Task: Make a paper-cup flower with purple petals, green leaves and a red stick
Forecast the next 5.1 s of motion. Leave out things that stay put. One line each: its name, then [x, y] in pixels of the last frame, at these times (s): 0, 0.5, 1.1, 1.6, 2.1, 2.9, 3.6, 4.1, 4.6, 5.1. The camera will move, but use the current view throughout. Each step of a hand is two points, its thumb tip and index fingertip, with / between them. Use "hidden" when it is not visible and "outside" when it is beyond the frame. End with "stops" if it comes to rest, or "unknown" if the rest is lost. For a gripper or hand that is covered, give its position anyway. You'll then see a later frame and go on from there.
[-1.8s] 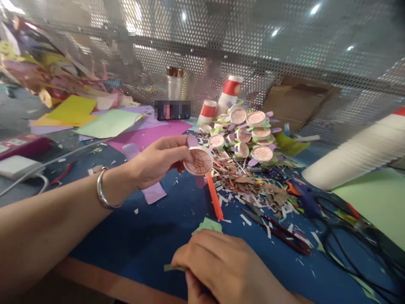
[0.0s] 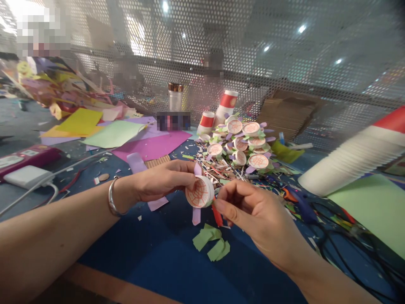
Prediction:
paper cup base with red pattern and purple petals: [199, 192] [200, 193] [200, 193] [195, 171] [195, 169] [195, 171] [196, 170] [193, 176] [196, 204] [196, 222]
small green paper leaf: [211, 203] [211, 205] [211, 189] [211, 176] [211, 175] [211, 177] [210, 177] [208, 185] [207, 226] [203, 246]
small green paper leaf: hidden hidden hidden hidden hidden [212, 233] [215, 253] [226, 237] [220, 213] [213, 230]
left hand: [198, 190]/[202, 187] [199, 192]/[204, 189] [199, 193]/[203, 189] [195, 171]/[190, 169] [193, 170]/[189, 166] [194, 171]/[190, 168] [192, 171]/[189, 168] [192, 175]/[191, 174] [194, 200]/[204, 200] [196, 217]/[196, 216]
right hand: [213, 200]/[219, 207] [211, 203]/[216, 208] [210, 206]/[212, 205] [211, 209]/[211, 208] [208, 235]/[207, 239] [207, 225]/[209, 234] [216, 252]/[219, 255] [225, 236]/[231, 239] [218, 218]/[224, 203] [212, 235]/[217, 209]

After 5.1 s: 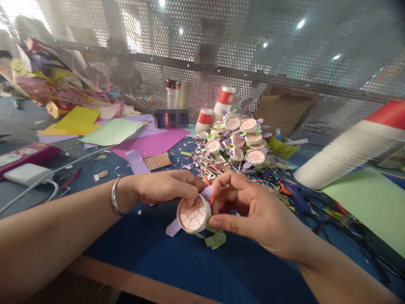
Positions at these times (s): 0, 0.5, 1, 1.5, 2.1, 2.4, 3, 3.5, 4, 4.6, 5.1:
paper cup base with red pattern and purple petals: [194, 213] [192, 218] [192, 223] [195, 212] [193, 220] [193, 221] [193, 220] [201, 204] [204, 196] [205, 196] [202, 207]
small green paper leaf: [200, 235] [198, 241] [199, 244] [211, 228] [208, 233] [206, 235] [203, 239] [220, 213] [221, 193] [222, 189] [222, 205]
small green paper leaf: [209, 220] [208, 222] [208, 217] [208, 213] [207, 218] [207, 217] [207, 215] [215, 191] [207, 178] [205, 178] [202, 192]
left hand: [193, 208]/[193, 208] [196, 213]/[201, 221] [197, 215]/[200, 224] [194, 210]/[203, 209] [195, 217]/[203, 219] [194, 217]/[202, 219] [196, 217]/[200, 217] [201, 211]/[204, 201] [203, 205]/[199, 189] [210, 206]/[195, 189] [208, 190]/[200, 197]
right hand: [208, 224]/[214, 201] [205, 228]/[212, 203] [206, 230]/[210, 206] [208, 216]/[212, 204] [206, 224]/[208, 206] [206, 223]/[207, 207] [207, 214]/[207, 206] [220, 187]/[217, 187] [216, 197]/[218, 184] [216, 196]/[218, 195] [212, 213]/[216, 210]

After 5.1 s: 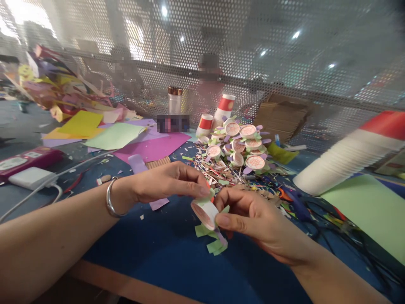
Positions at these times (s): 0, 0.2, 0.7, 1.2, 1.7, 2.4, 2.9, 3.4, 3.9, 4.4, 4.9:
paper cup base with red pattern and purple petals: [205, 213] [204, 218] [206, 215] [207, 216] [212, 206] [211, 193] [209, 170] [211, 169] [215, 180] [217, 182] [209, 168]
small green paper leaf: [225, 210] [224, 214] [226, 211] [227, 211] [227, 193] [218, 177] [215, 183] [213, 188] [214, 200] [219, 204] [218, 186]
small green paper leaf: [205, 198] [203, 204] [206, 198] [207, 197] [206, 185] [200, 178] [194, 164] [228, 182] [229, 189] hidden hidden
left hand: [211, 195]/[204, 203] [211, 200]/[203, 208] [210, 197]/[204, 203] [205, 211]/[205, 206] [211, 213]/[203, 201] [211, 209]/[204, 188] [208, 181]/[209, 170] [209, 174]/[210, 171] [215, 182]/[216, 175] [217, 187]/[219, 178] [213, 175]/[208, 168]
right hand: [216, 218]/[218, 216] [215, 224]/[217, 220] [216, 220]/[218, 218] [218, 219]/[218, 217] [225, 200]/[222, 204] [237, 177]/[238, 183] [235, 180]/[232, 180] [234, 183]/[231, 181] [230, 184]/[231, 184] [233, 182]/[236, 186] [233, 177]/[233, 183]

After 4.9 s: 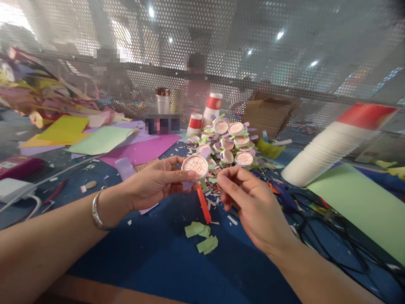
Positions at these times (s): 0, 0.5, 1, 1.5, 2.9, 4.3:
paper cup base with red pattern and purple petals: [195, 167] [202, 178] [198, 186] [194, 171] [189, 169] [190, 172]
left hand: [198, 174]/[195, 168] [206, 185]/[194, 175] [199, 182]/[195, 173] [197, 171]/[188, 166] [193, 164]/[190, 167] [199, 169]/[195, 172]
right hand: [218, 175]/[218, 181] [210, 180]/[208, 184] [208, 181]/[206, 187] [206, 183]/[207, 191] [202, 188]/[206, 199] [201, 188]/[205, 201]

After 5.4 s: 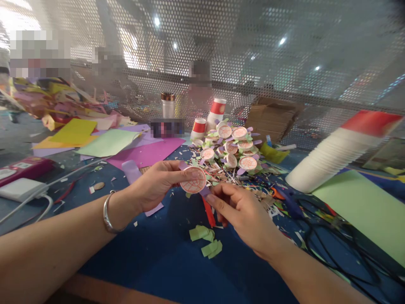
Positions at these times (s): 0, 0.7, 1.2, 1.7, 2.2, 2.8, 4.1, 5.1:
paper cup base with red pattern and purple petals: [193, 180] [192, 171] [199, 177] [197, 190] [215, 161] hidden [238, 128] [238, 128]
left hand: [204, 174]/[200, 180] [199, 168]/[195, 170] [202, 175]/[199, 171] [198, 172]/[200, 179] [175, 149]/[175, 150] [177, 148]/[178, 151] [212, 190]/[219, 189] [221, 200]/[216, 205]
right hand: [206, 194]/[210, 206] [218, 183]/[217, 189] [217, 184]/[217, 188] [216, 186]/[216, 192] [229, 165]/[233, 169] unknown

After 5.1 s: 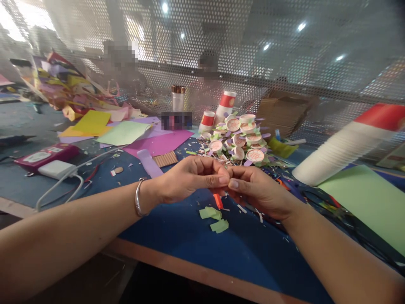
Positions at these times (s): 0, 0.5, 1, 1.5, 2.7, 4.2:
lavender paper strip: [153, 169] [153, 169] [153, 169] [153, 187] [155, 191] [155, 191]
small corrugated cardboard piece: [165, 160] [167, 160] [168, 160] [164, 170] stops
left hand: [231, 180]/[227, 184] [198, 156]/[195, 168] [169, 149]/[173, 150] [170, 156]/[170, 146] [179, 153]/[178, 155] [213, 188]/[214, 191]
right hand: [225, 180]/[225, 189] [221, 170]/[225, 176] [218, 178]/[221, 184] [220, 180]/[221, 186] [227, 179]/[229, 184] [217, 189]/[226, 192]

